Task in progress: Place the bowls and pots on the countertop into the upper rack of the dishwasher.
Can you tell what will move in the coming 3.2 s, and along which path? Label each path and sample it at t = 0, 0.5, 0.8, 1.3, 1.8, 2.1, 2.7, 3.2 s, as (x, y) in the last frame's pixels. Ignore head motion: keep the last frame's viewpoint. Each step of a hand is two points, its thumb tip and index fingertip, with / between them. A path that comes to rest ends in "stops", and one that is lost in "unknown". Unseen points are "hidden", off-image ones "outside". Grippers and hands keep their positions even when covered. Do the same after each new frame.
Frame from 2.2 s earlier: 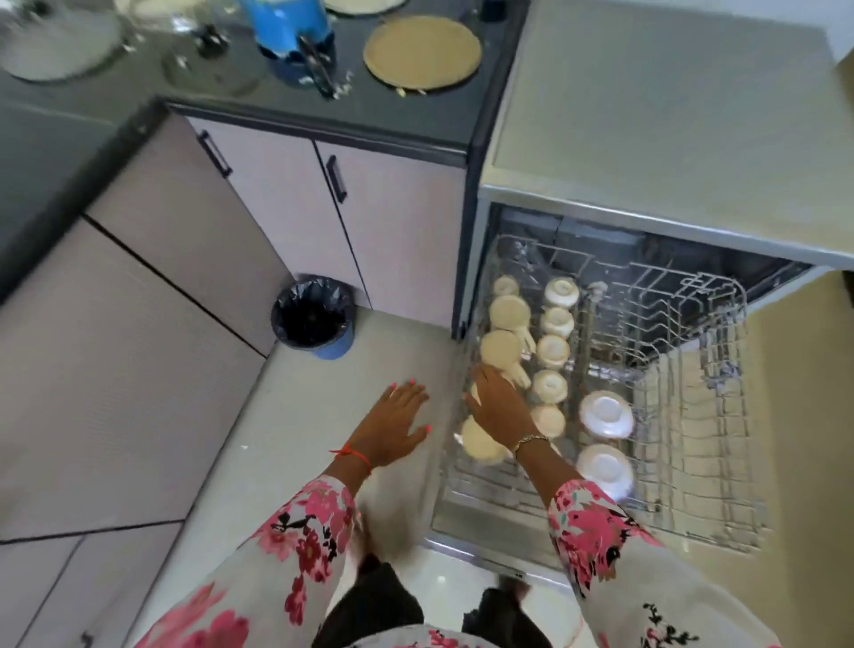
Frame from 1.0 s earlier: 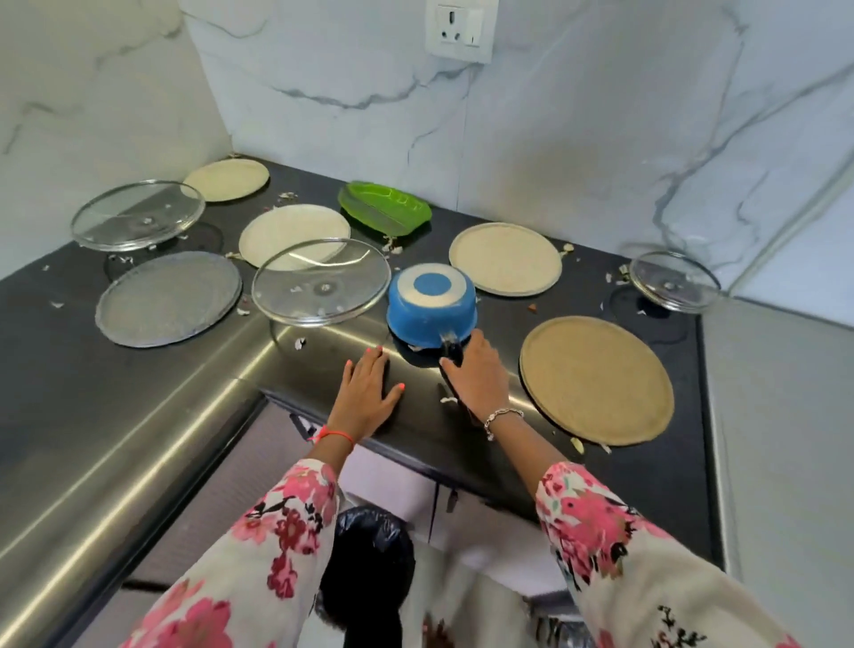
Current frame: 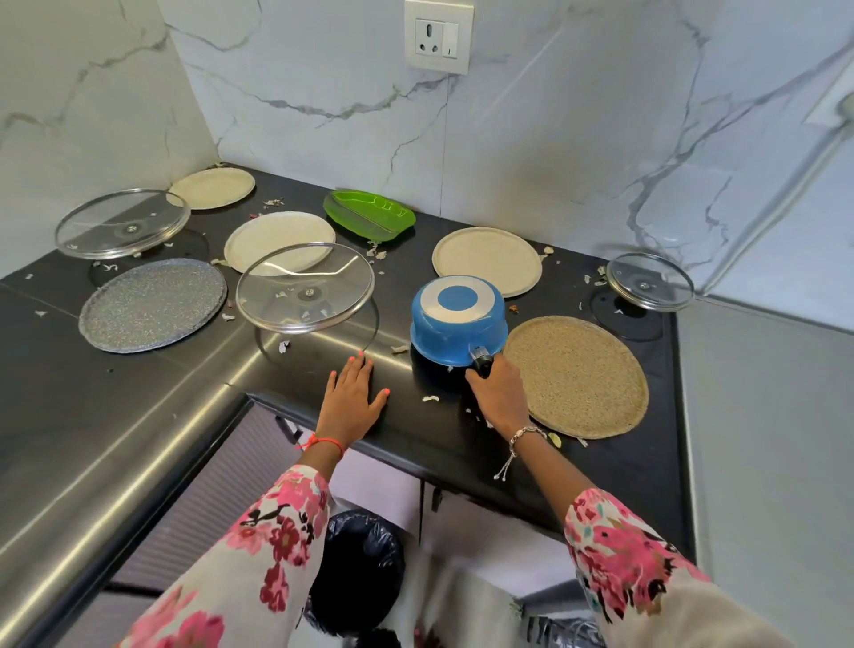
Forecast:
blue saucepan with black handle: (459, 321) (458, 628) outside hidden outside outside outside outside
left hand: (385, 387)/(367, 357) (367, 596)/(351, 545) outside outside outside outside outside outside
right hand: (469, 370)/(482, 367) (476, 561)/(486, 576) outside outside outside outside outside outside

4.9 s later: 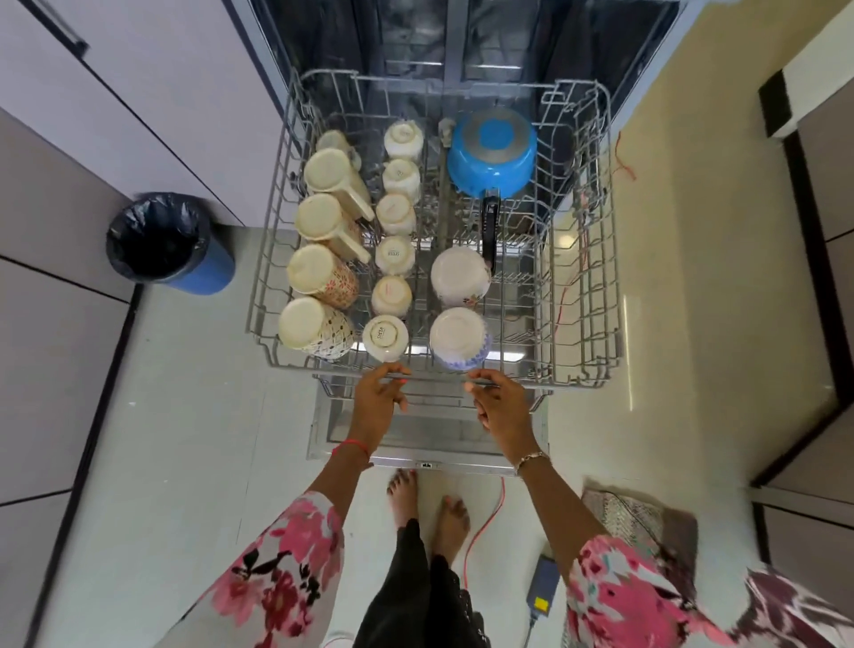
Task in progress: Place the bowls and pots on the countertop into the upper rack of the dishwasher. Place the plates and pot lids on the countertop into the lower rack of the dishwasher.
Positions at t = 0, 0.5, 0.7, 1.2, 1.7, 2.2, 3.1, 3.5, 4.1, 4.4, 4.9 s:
upper dishwasher wire rack: (440, 234) (442, 205) (448, 170) (451, 122) (458, 112) (458, 99) (448, 84) stops
left hand: (396, 383)/(405, 373) (394, 345)/(410, 337) (399, 304)/(416, 292) (409, 220)/(421, 207) (416, 125)/(419, 125) (423, 114)/(420, 104) (201, 355)/(196, 319) outside outside outside outside
right hand: (467, 385)/(465, 382) (480, 349)/(466, 341) (483, 307)/(470, 295) (492, 218)/(479, 208) (484, 123)/(478, 121) (481, 114)/(478, 113) (267, 320)/(293, 310) (30, 179)/(68, 170) outside outside outside

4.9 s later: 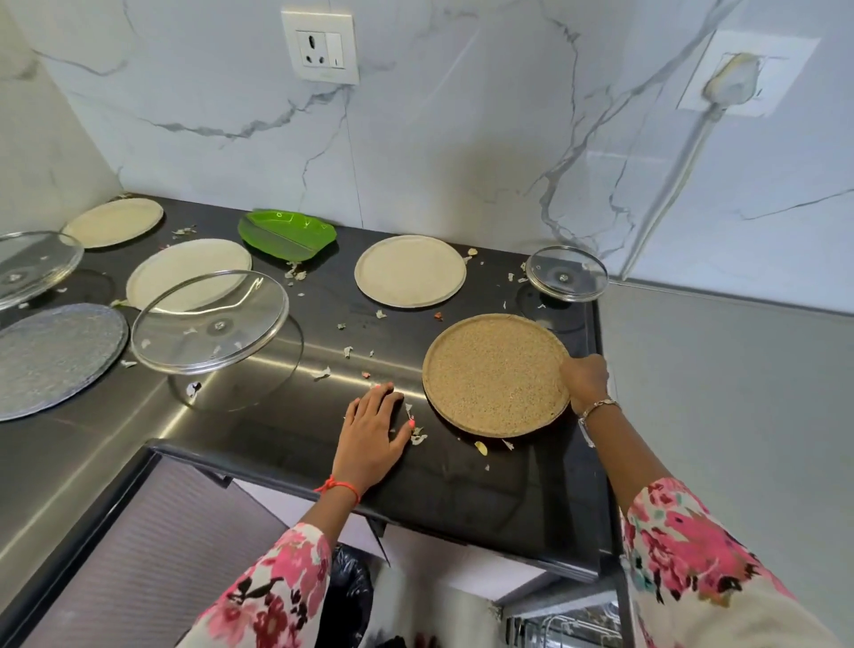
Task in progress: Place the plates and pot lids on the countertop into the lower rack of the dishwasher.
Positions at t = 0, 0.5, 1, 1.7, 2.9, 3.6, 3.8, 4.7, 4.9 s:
tan speckled plate: (498, 375) (518, 440) outside outside outside stops
left hand: (411, 419)/(401, 394) (365, 514)/(383, 470) outside outside outside outside outside outside (85, 627)/(112, 585)
right hand: (567, 367)/(570, 366) (574, 469)/(577, 458) outside outside outside outside outside outside (219, 577)/(239, 584)

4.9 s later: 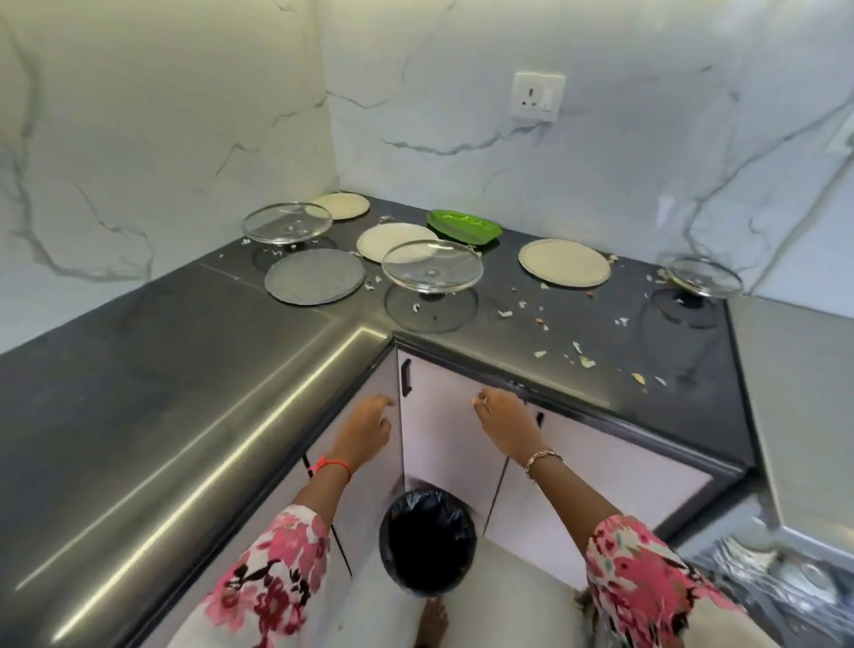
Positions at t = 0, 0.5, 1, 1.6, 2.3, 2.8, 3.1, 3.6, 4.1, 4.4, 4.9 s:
green leaf-shaped plate: (464, 226) (464, 226) (463, 224) (468, 226) (521, 249) (598, 447) outside outside outside outside outside
left hand: (380, 418)/(390, 402) (371, 315)/(374, 306) (386, 276)/(384, 262) (390, 281)/(382, 263) (386, 326)/(377, 305) (433, 488)/(419, 454) outside/(472, 645) outside outside outside outside
right hand: (478, 398)/(481, 412) (475, 257)/(482, 260) (473, 229)/(487, 238) (482, 237)/(479, 228) (525, 260)/(534, 255) (608, 480)/(633, 466) outside outside outside outside outside

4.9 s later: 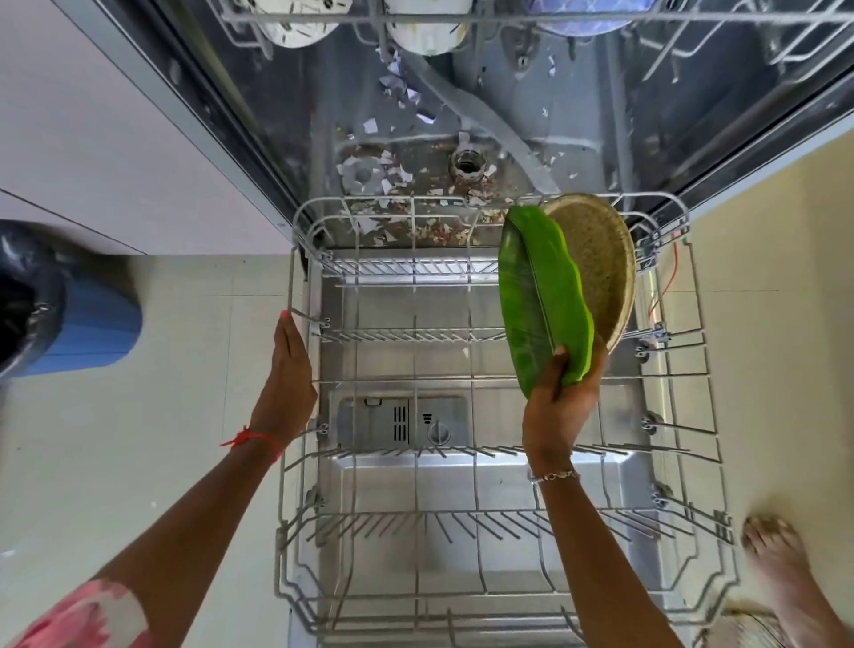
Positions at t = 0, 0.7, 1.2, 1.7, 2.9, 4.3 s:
green leaf-shaped plate: (544, 301) (514, 292) (504, 299) (497, 290) stops
left hand: (292, 379)/(286, 315) (295, 379)/(286, 315) (297, 375)/(285, 314) (224, 420)/(195, 316) unknown
right hand: (563, 349)/(585, 324) (523, 347)/(527, 338) (498, 357)/(526, 322) (443, 387)/(454, 325) unknown

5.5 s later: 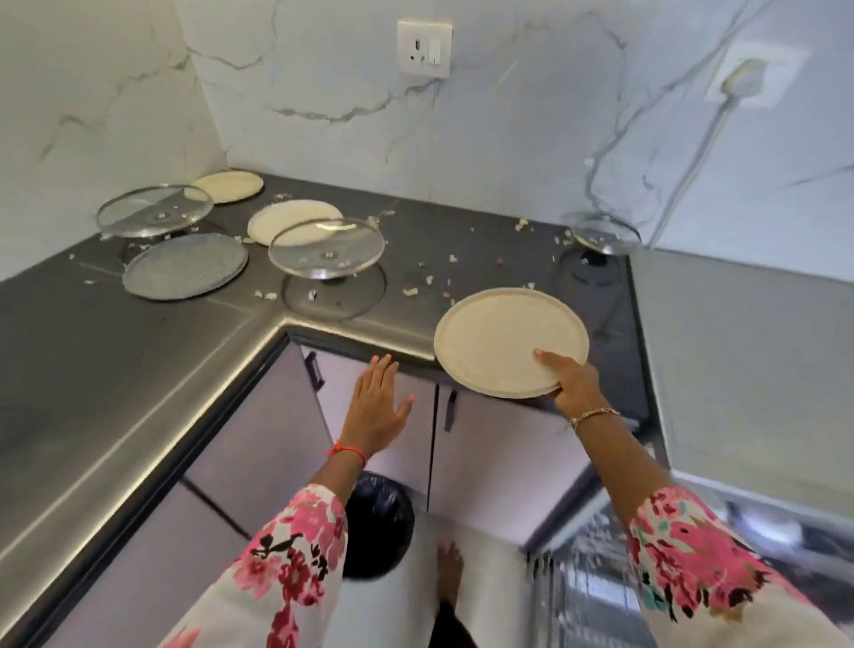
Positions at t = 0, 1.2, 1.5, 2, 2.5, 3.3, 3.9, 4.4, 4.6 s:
cream round plate: (511, 342) outside outside outside outside outside outside outside outside
left hand: (408, 394)/(393, 359) outside outside outside outside outside outside outside outside
right hand: (532, 353)/(546, 348) outside outside outside outside outside outside outside outside

